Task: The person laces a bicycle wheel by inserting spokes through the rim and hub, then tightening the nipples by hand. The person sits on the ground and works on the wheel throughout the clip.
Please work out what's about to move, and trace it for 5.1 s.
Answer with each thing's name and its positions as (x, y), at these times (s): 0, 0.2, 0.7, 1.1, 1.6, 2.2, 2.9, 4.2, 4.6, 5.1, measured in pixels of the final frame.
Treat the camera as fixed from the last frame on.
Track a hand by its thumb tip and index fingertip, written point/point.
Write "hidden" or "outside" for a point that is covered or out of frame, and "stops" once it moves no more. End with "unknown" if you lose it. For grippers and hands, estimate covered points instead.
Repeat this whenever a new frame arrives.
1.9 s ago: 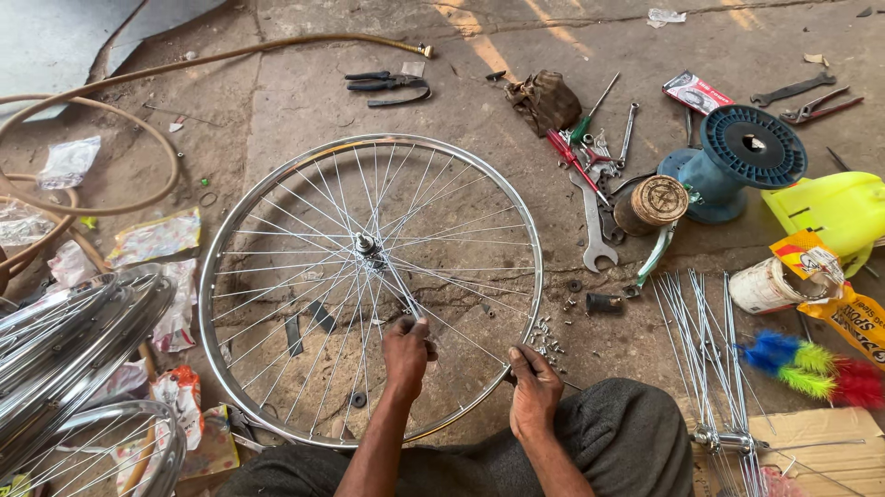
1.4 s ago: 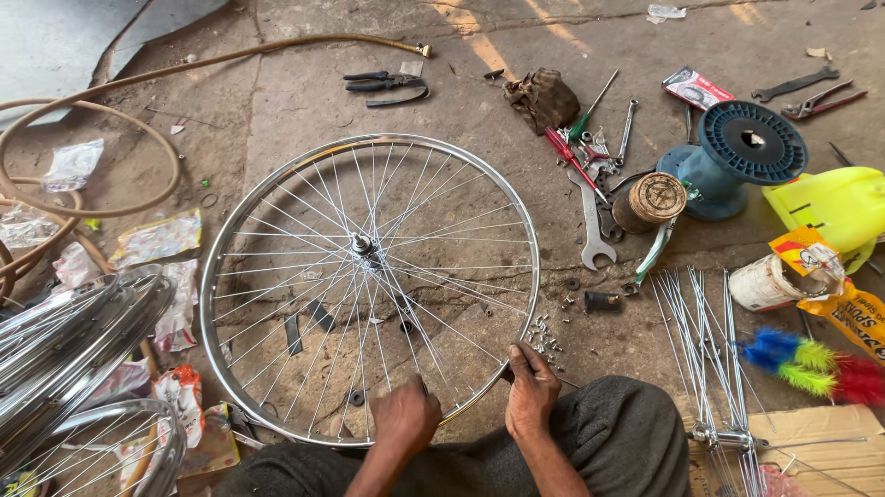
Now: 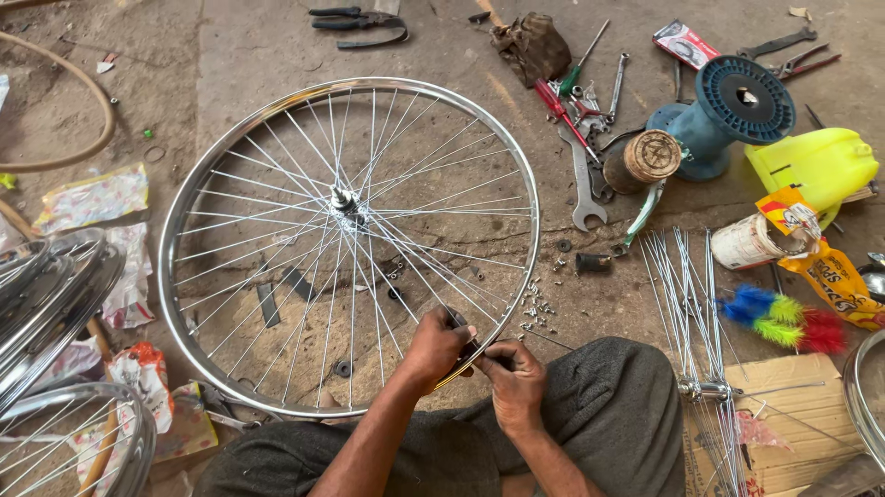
left hand: (472, 325)/(463, 329) (471, 325)/(462, 329) (469, 338)/(459, 346) (465, 340)/(459, 338) (474, 331)/(458, 345) (472, 328)/(454, 344) (475, 332)/(459, 352) (470, 329)/(461, 312) (460, 334)/(455, 335) (441, 310)/(428, 298)
right hand: (478, 357)/(485, 352) (477, 359)/(483, 355) (474, 353)/(482, 349) (468, 352)/(474, 348) (471, 351)/(472, 345) (475, 353)/(480, 345) (476, 355)/(480, 346) (454, 377)/(461, 368) (430, 410)/(431, 398) (438, 400)/(436, 392)

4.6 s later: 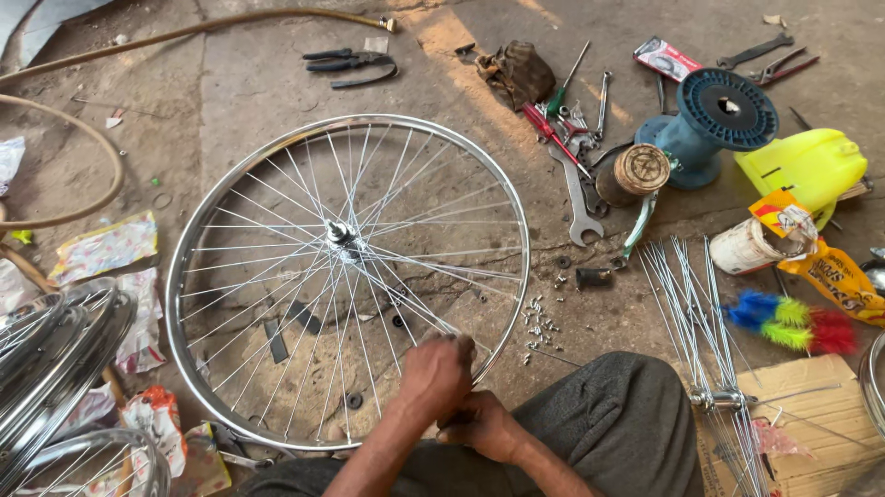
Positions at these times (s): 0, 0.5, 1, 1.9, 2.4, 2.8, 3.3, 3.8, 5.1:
left hand: (466, 358)/(462, 359) (446, 334)/(432, 323) (443, 325)/(429, 315) (479, 351)/(474, 374) (474, 351)/(474, 367) (477, 353)/(478, 366) (472, 349)/(475, 362) (479, 349)/(477, 365) (480, 345)/(480, 364)
right hand: (442, 437)/(441, 424) (448, 426)/(447, 417) (446, 425)/(444, 415) (518, 320)/(521, 285) (521, 305)/(522, 310) (538, 298)/(537, 292) (549, 327)/(547, 316) (537, 359)/(524, 353) (484, 372)/(489, 368)

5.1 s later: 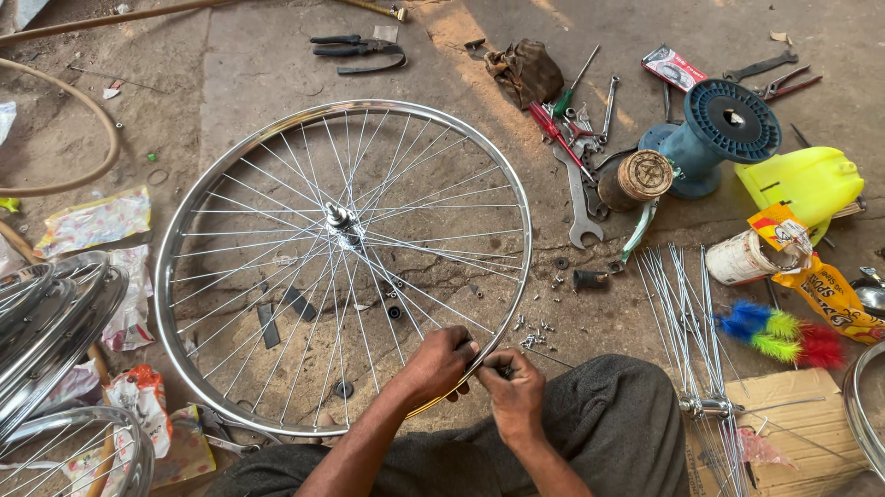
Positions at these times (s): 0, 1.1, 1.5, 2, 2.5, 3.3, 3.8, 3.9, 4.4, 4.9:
left hand: (475, 341)/(474, 360) (469, 343)/(467, 362) (473, 339)/(462, 363) (475, 346)/(468, 363) (476, 352)/(474, 364) (464, 350)/(459, 366) (412, 361)/(398, 362) (396, 318)/(379, 317) (375, 288)/(365, 286) (371, 281)/(372, 280)
right hand: (477, 368)/(482, 365) (475, 366)/(484, 363) (475, 367)/(482, 359) (476, 368)/(482, 358) (473, 371)/(477, 361) (467, 372)/(470, 365) (528, 329)/(523, 319) (522, 329)/(517, 322) (502, 339)/(500, 337) (496, 339)/(497, 338)

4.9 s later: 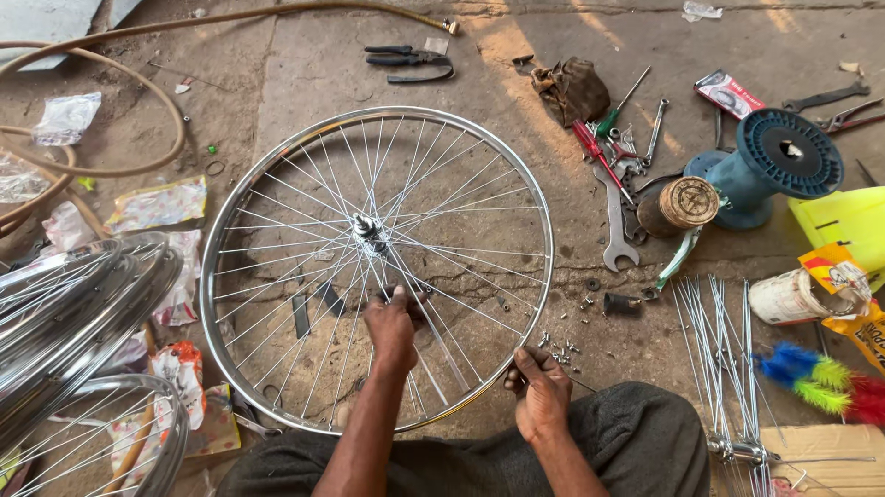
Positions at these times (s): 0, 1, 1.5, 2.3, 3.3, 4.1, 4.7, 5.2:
left hand: (403, 284)/(404, 284) (455, 349)/(455, 362) (463, 370)/(460, 371) (489, 350)/(481, 354) (483, 368)/(474, 379) (489, 360)/(476, 371) (494, 353)/(485, 372) (495, 357)/(477, 377)
right hand: (521, 354)/(521, 354) (513, 350)/(516, 347) (507, 367)/(508, 360) (490, 385)/(498, 384) (485, 381)/(494, 376) (487, 380)/(493, 372) (491, 379)/(496, 371) (544, 349)/(539, 340)

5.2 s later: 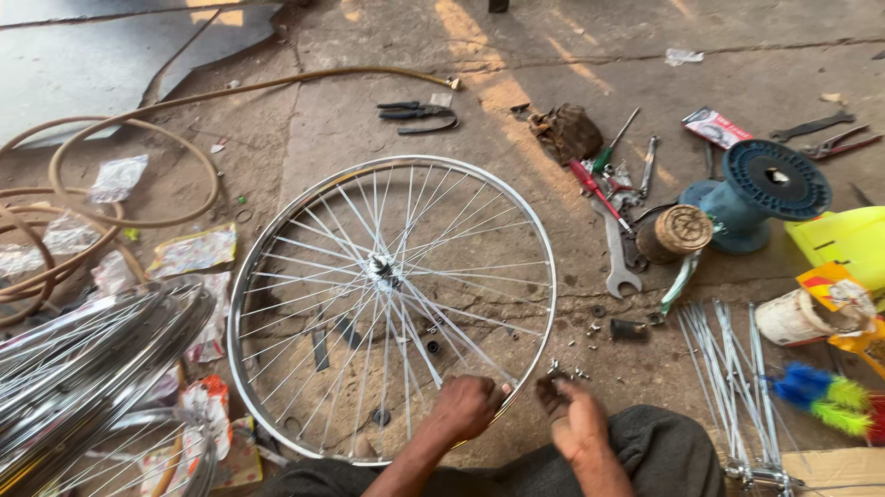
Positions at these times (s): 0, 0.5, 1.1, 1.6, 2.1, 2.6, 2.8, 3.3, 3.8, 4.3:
left hand: (506, 386)/(490, 406) (488, 397)/(468, 388) (495, 381)/(495, 381) (507, 383)/(507, 400) (508, 382)/(507, 398) (506, 381)/(505, 399) (507, 379)/(506, 395) (505, 378)/(507, 393) (514, 385)/(509, 399) (509, 379)/(498, 397)
right hand: (556, 378)/(550, 370) (549, 369)/(552, 361) (540, 401)/(539, 391) (512, 405)/(516, 401) (506, 404)/(512, 399) stops

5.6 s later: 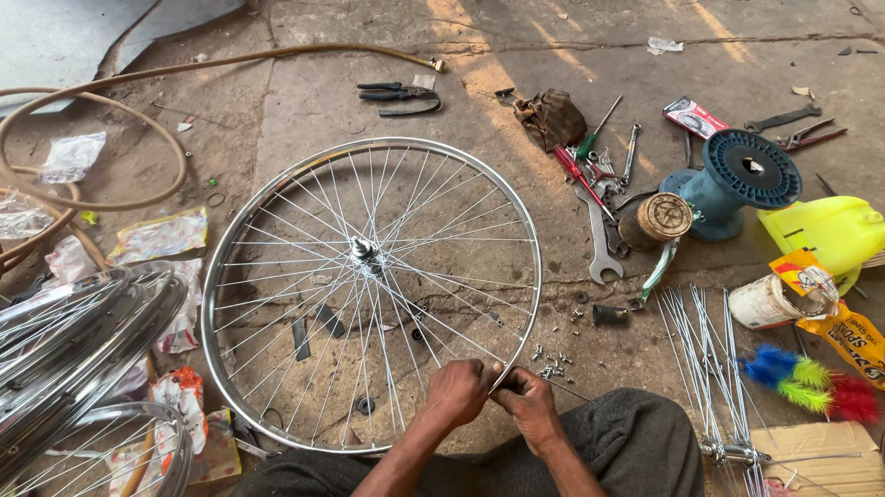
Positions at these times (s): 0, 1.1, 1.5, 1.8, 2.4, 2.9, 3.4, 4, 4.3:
silver spoked bicycle wheel: (371, 293) (377, 290) (447, 218) (188, 125) outside outside hidden hidden hidden
left hand: (496, 363)/(480, 389) (377, 297)/(374, 310) (424, 261)/(421, 267) (246, 210)/(235, 185) outside outside (762, 435)/(751, 413) outside outside
right hand: (489, 391)/(493, 387) (500, 358)/(499, 364) (558, 369)/(542, 369) (421, 319)/(392, 337) outside (366, 363)/(362, 369) (731, 419)/(719, 417) outside outside

